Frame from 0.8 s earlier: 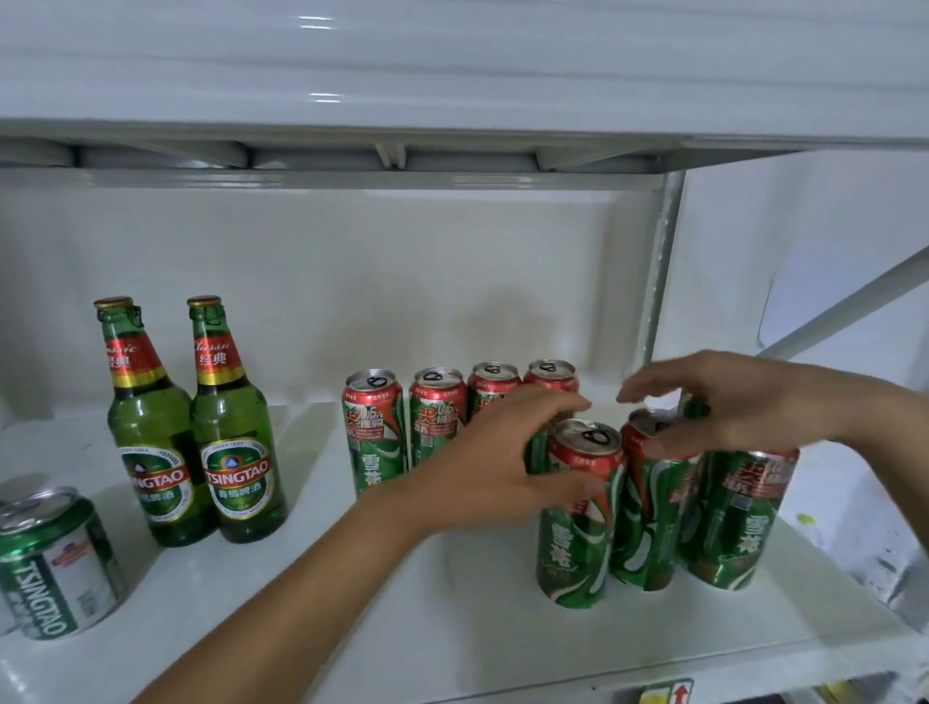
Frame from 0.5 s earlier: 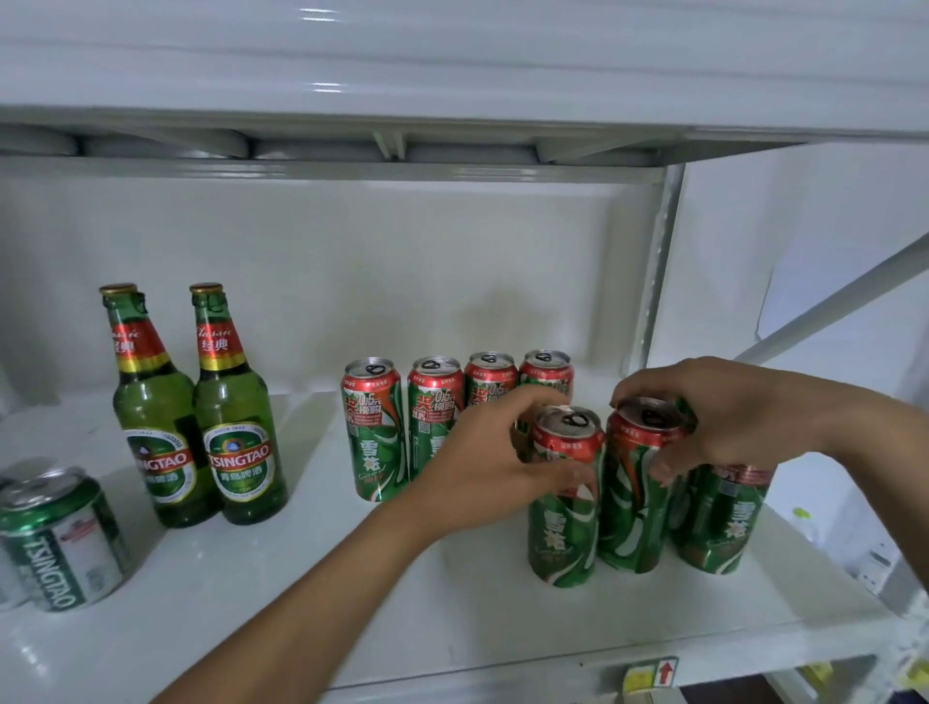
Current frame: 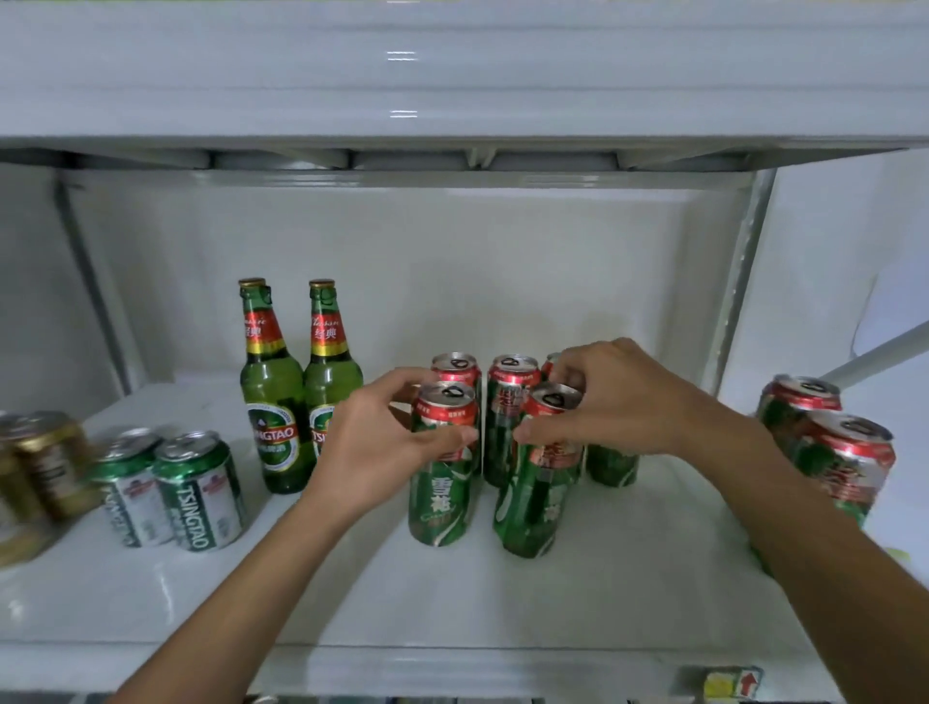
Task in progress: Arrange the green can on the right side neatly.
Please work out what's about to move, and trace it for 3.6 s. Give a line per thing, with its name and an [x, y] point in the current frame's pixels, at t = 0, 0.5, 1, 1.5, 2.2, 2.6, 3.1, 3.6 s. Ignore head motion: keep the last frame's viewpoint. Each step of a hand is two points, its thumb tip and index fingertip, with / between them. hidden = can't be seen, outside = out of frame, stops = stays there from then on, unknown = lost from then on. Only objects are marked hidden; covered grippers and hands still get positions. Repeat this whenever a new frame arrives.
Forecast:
tall green can with red top: [540, 473] [497, 461] [513, 455] [520, 453] [520, 453] [520, 453] [520, 453] hidden
tall green can with red top: [824, 491] [824, 491] [824, 491] [824, 491] [882, 505] [841, 500] [651, 458] [609, 453]
tall green can with red top: [784, 428] [784, 428] [784, 428] [784, 428] [784, 428] [795, 445] [693, 454] [661, 453]
left hand: [476, 433]/[443, 385] [457, 422]/[426, 380] [480, 426]/[442, 367] [471, 428]/[424, 370] [917, 501]/[849, 399] [859, 498]/[808, 415] [683, 457]/[628, 394] [633, 445]/[571, 404]
right hand: [513, 433]/[557, 410] [454, 418]/[513, 405] [478, 418]/[522, 375] [551, 409]/[575, 391] [827, 401]/[812, 390] [788, 424]/[787, 388] [691, 420]/[687, 380] [650, 426]/[651, 381]

